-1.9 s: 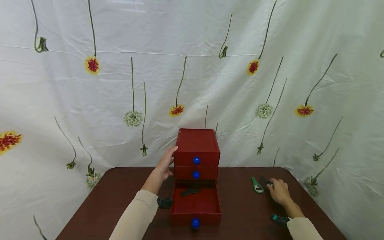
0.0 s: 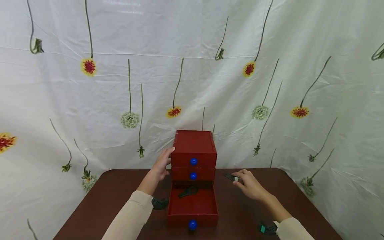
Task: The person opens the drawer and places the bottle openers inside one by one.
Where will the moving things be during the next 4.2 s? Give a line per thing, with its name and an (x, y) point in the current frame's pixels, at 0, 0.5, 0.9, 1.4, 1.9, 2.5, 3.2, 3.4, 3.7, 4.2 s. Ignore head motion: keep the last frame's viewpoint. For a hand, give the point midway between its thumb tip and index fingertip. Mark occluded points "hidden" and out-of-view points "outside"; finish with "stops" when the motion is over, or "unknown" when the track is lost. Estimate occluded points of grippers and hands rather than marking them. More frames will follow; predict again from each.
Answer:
black bottle opener with silver head: (232, 178) (221, 184) (207, 189) (198, 191) (195, 193) (194, 202) stops
right hand: (225, 178) (213, 184) (201, 189) (191, 192) (189, 193) (190, 190) (208, 184) (215, 183) (224, 180) (238, 180)

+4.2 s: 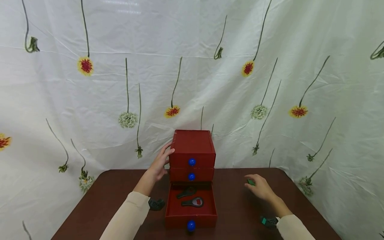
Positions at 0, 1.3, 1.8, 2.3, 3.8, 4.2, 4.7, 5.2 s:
green bottle opener: (251, 183) (250, 185) (241, 181) (231, 184) (192, 212) stops
right hand: (237, 180) (242, 185) (233, 183) (225, 185) (187, 198) (187, 197) (188, 214) (185, 229)

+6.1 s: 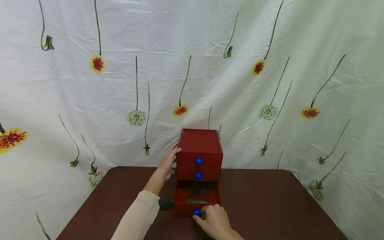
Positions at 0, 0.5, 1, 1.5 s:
red drawer with blue knob: (197, 199) (199, 197) (198, 192) (198, 189)
right hand: (189, 219) (190, 210) (191, 203) (191, 198)

